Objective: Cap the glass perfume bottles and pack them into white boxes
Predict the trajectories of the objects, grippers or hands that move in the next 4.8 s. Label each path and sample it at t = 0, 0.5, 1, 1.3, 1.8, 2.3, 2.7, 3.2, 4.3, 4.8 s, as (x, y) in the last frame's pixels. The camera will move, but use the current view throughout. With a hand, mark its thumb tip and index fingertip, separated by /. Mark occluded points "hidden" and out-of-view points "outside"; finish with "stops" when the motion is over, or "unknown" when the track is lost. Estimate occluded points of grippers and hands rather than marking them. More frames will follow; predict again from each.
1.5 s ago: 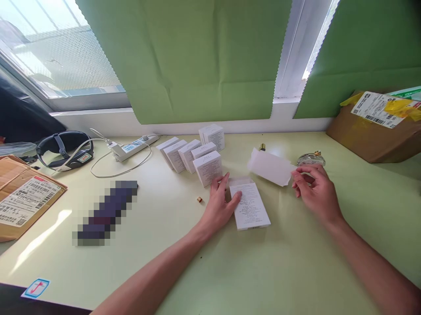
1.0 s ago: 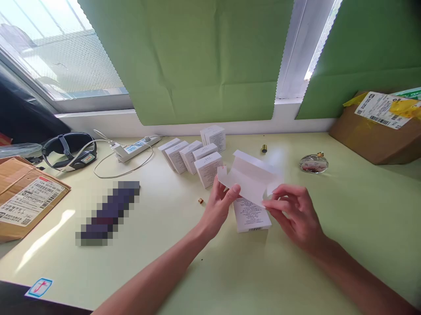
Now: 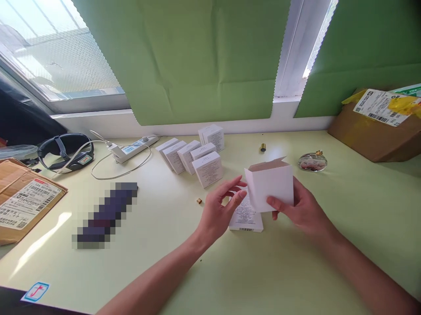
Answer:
plain white cardboard liner: (270, 186) (264, 189) (263, 188) (266, 191) (266, 192) (264, 191) (263, 190) (264, 189) (281, 200) (281, 200)
left hand: (246, 193)/(245, 177) (247, 195)/(243, 175) (246, 195)/(242, 175) (249, 199)/(245, 177) (248, 197)/(248, 175) (248, 198)/(247, 174) (246, 196)/(248, 177) (248, 196)/(247, 176) (256, 212)/(262, 189) (257, 213)/(263, 188)
right hand: (269, 198)/(268, 182) (270, 199)/(258, 184) (269, 194)/(262, 185) (280, 191)/(262, 190) (280, 194)/(263, 186) (280, 195)/(263, 189) (276, 194)/(261, 182) (277, 191)/(271, 176) (299, 191)/(300, 193) (299, 189)/(298, 191)

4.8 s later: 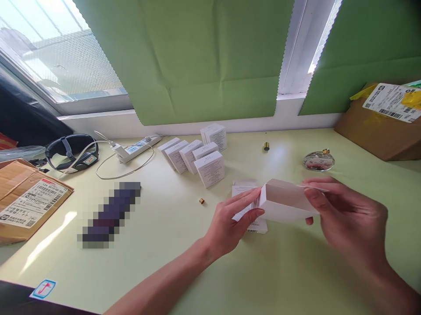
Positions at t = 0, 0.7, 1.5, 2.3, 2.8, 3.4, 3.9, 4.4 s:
white printed perfume box: (249, 208) (249, 208) (251, 210) (247, 193) (251, 198) stops
plain white cardboard liner: (287, 201) (263, 182) (283, 166) (296, 160) (245, 161) (249, 168) (253, 171) (252, 172)
left hand: (260, 215)/(267, 190) (247, 192)/(244, 171) (247, 200)/(241, 187) (245, 195)/(240, 186) (250, 200)/(239, 178) (250, 200)/(235, 180) (244, 195)/(236, 175) (238, 193)/(239, 181)
right hand: (306, 190)/(305, 192) (275, 202)/(263, 190) (295, 181)/(282, 176) (307, 177)/(296, 178) (263, 184)/(245, 160) (269, 182)/(254, 171) (270, 184)/(259, 177) (268, 188)/(266, 185)

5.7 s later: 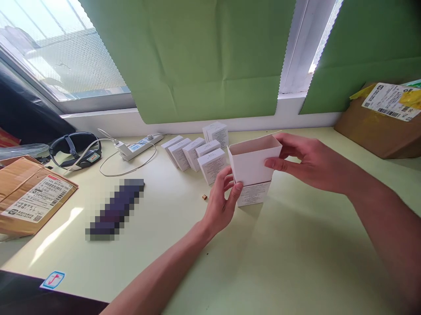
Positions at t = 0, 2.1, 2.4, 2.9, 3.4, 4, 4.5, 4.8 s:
plain white cardboard liner: (254, 160) (259, 175) (258, 175) (256, 177) (256, 185) (256, 193) (255, 185) (253, 179)
left hand: (239, 186)/(238, 169) (241, 190)/(242, 170) (243, 191)/(243, 171) (236, 184)/(244, 172) (241, 186)/(244, 175) (243, 197)/(249, 182) (244, 193)/(245, 175) (247, 191)/(239, 168)
right hand: (264, 164)/(260, 156) (268, 183)/(271, 171) (266, 164)/(263, 170) (262, 171)/(270, 179) (261, 181)/(269, 188) (267, 188)/(272, 198) (262, 176)/(264, 183) (319, 128)/(320, 125)

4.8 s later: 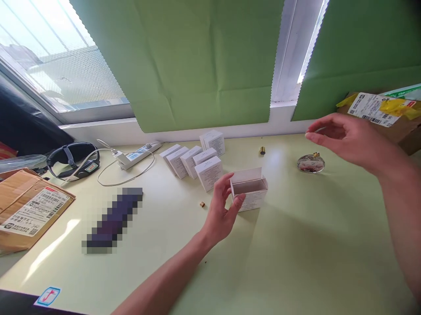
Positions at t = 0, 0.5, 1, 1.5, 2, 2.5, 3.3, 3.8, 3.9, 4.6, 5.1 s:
white printed perfume box: (249, 192) (250, 191) (250, 191) (250, 191) (250, 191) (252, 190) (243, 156) stops
round glass perfume bottle: (310, 164) (312, 163) (311, 167) (294, 187) (295, 186) (296, 188) (295, 187) (278, 193) stops
small gold spray nozzle: (203, 205) (203, 205) (202, 204) (248, 251) (245, 221) hidden hidden hidden hidden hidden hidden
left hand: (243, 198)/(234, 176) (243, 202)/(234, 172) (202, 209)/(207, 204) (247, 250)/(249, 249) (242, 225)/(247, 225) (251, 183)/(243, 186) (244, 149)/(240, 150) (285, 174)/(279, 174) (285, 180)/(281, 180) (288, 185)/(291, 187) (288, 183)/(291, 184)
right hand: (307, 137)/(309, 133) (312, 164)/(310, 164) (312, 168)/(308, 165) (297, 194)/(289, 185) (301, 194)/(290, 186) (298, 193)/(290, 186) (297, 192)/(288, 184) (281, 198)/(278, 190) stops

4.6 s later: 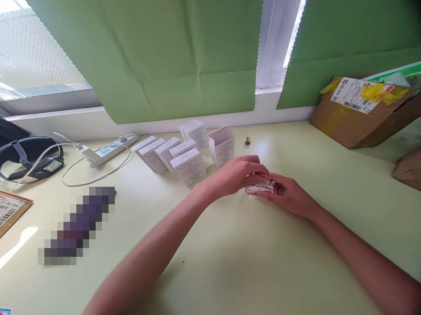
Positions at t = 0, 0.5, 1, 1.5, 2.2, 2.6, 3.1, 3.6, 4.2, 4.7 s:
round glass perfume bottle: (259, 186) (259, 185) (259, 185) (259, 185) (260, 188) (259, 187) (260, 187) (259, 187) (253, 188) (240, 186)
small gold spray nozzle: hidden hidden hidden hidden (262, 180) (262, 179) (262, 177) (261, 176) (254, 177) (241, 178)
gold perfume cap: (247, 141) (247, 141) (247, 141) (247, 141) (247, 141) (247, 141) (247, 141) (247, 146) (247, 153) (239, 166)
left hand: (267, 178)/(271, 179) (267, 176)/(271, 176) (266, 175)/(273, 176) (264, 176)/(272, 179) (273, 171)/(274, 169) (274, 172)/(275, 171) (272, 172)/(274, 171) (265, 145)/(261, 140) (246, 156)/(258, 144) (244, 171)/(253, 165)
right hand: (258, 193)/(256, 182) (259, 192)/(257, 183) (259, 192)/(257, 184) (259, 191)/(256, 182) (259, 192)/(255, 181) (258, 192)/(255, 182) (258, 192)/(256, 182) (260, 192)/(258, 185) (252, 193)/(250, 184) (239, 192)/(241, 186)

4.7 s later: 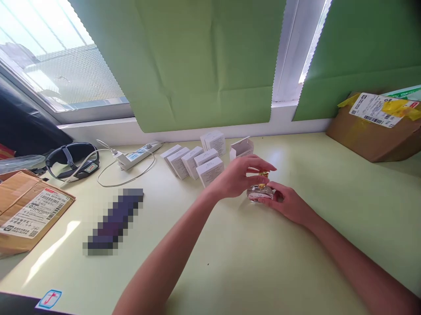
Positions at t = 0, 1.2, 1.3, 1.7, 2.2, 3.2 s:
white printed perfume box: (241, 149) (244, 155) (244, 156) (247, 161) (259, 177) (258, 180)
round glass perfume bottle: (261, 193) (261, 195) (261, 194) (273, 183) (265, 153) (262, 165)
gold perfume cap: (264, 174) (263, 184) (263, 184) (285, 170) (281, 134) (262, 155)
left hand: (271, 178)/(278, 174) (242, 159)/(244, 148) (237, 159)/(237, 150) (240, 164)/(241, 162) (251, 169)/(248, 172) (251, 176)/(258, 164)
right hand: (261, 199)/(261, 193) (261, 199)/(260, 191) (261, 197)/(259, 185) (275, 183)/(271, 179) (266, 157)/(263, 150) (260, 169)/(266, 168)

